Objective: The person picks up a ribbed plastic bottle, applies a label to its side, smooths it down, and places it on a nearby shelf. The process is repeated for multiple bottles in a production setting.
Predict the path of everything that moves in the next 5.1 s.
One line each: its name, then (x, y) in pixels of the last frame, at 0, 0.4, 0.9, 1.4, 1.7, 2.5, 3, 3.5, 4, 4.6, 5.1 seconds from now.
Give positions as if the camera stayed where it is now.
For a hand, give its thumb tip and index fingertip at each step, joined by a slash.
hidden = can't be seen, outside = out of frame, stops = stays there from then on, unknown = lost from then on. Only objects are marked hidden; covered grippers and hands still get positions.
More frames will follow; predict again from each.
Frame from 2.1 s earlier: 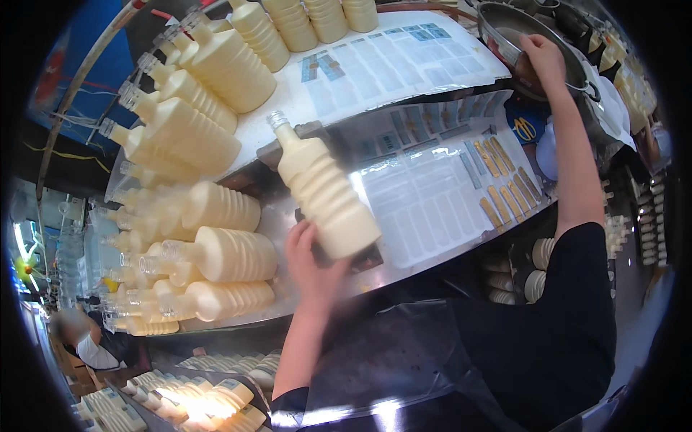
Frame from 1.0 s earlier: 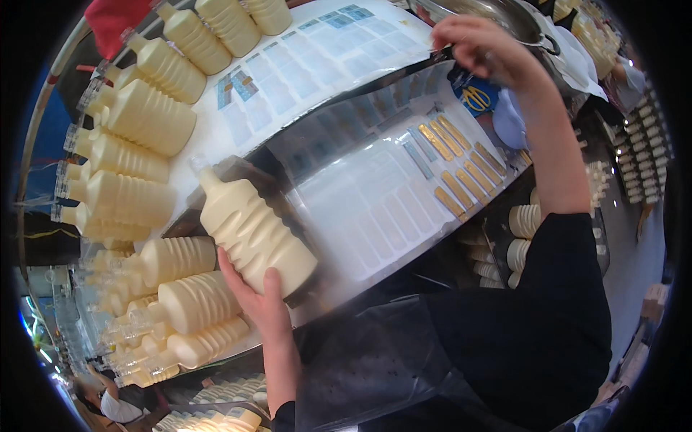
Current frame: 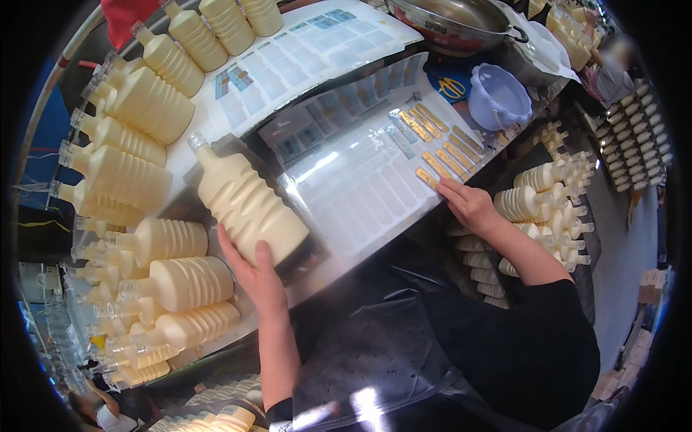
gold label strip: (430, 180) (433, 187) (355, 201) (240, 223) (215, 184) (221, 184) (224, 183) (228, 180) stops
flat brown squeegee: (462, 215) (464, 219) (386, 247) (335, 231) (299, 189) (293, 197) (291, 198) (300, 188) (295, 201) stops
left hand: (260, 241)/(220, 226) (283, 257)/(255, 239) (297, 219)/(287, 216) (234, 230)/(232, 227) (208, 201)/(210, 203) (200, 202)/(199, 199) (218, 182)/(210, 187) (212, 183)/(208, 182) unknown
right hand: (450, 201)/(442, 187) (439, 183)/(425, 183) (314, 200)/(295, 206) (265, 214)/(272, 214) (238, 168)/(249, 166) (238, 171)/(255, 172) (238, 171)/(253, 173) (247, 154)/(246, 156) (235, 175)/(244, 165) (234, 174)/(243, 165) (238, 164)/(241, 167)

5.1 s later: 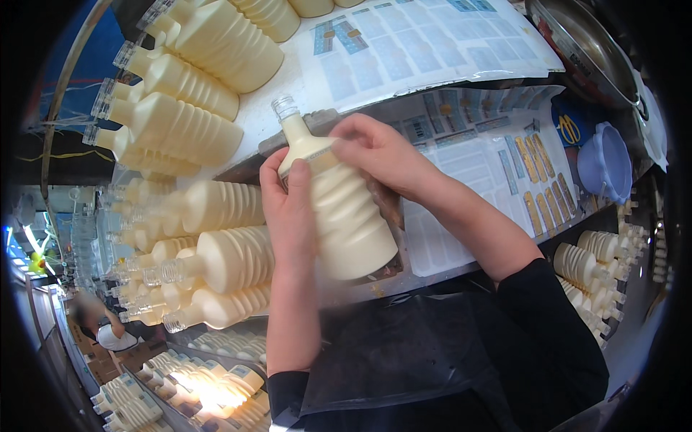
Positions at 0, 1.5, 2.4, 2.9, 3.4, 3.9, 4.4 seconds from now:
flat brown squeegee: (388, 202) (383, 206) (395, 159) (379, 143) (380, 183) stops
left hand: (296, 159)/(291, 151) (301, 157)/(293, 152) (301, 156)/(294, 150) (271, 171)/(292, 152) (280, 165)/(296, 154) stops
right hand: (332, 145)/(333, 147) (324, 153)/(336, 144) (386, 104)/(366, 126) (381, 121)/(374, 107) (331, 141)/(333, 155) (333, 140)/(333, 154) (338, 139)/(336, 156)

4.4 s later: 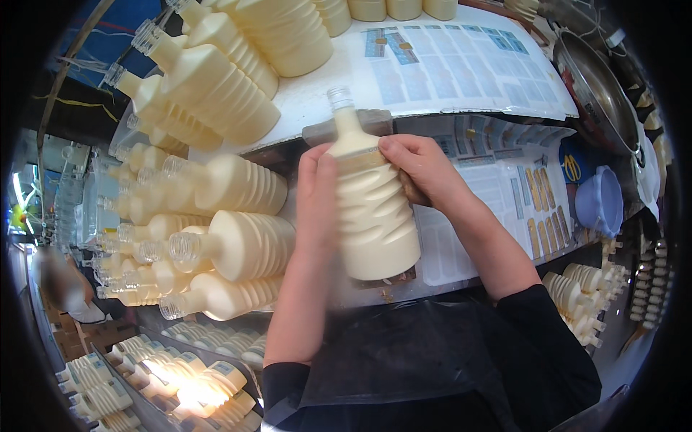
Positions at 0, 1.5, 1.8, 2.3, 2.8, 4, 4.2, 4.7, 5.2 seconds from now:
cream ribbed bottle: (369, 201) (384, 198) (383, 199) (364, 202) (364, 204) (367, 201) (368, 200) (372, 202) (378, 199)
gold label strip: (358, 162) (380, 154) (379, 154) (354, 164) (353, 166) (357, 162) (341, 165) (370, 149) (370, 156)
flat brown squeegee: (414, 189) (441, 203) (439, 204) (424, 221) (414, 201) (401, 137) (359, 145) (347, 204) (359, 132)
left hand: (320, 153)/(335, 147) (386, 187)/(354, 163) (385, 186)/(352, 162) (322, 175)/(327, 154) (309, 156)/(333, 151) (359, 207)/(320, 163) (370, 206)/(320, 163) (384, 204)/(330, 163) (390, 206)/(333, 168)
right hand: (381, 140)/(370, 157) (421, 147)/(405, 169) (417, 148)/(406, 170) (401, 167)/(384, 154) (377, 150)/(367, 148) (410, 128)/(406, 104) (381, 151)/(369, 120) (355, 190)/(340, 170) (367, 133)/(363, 94)

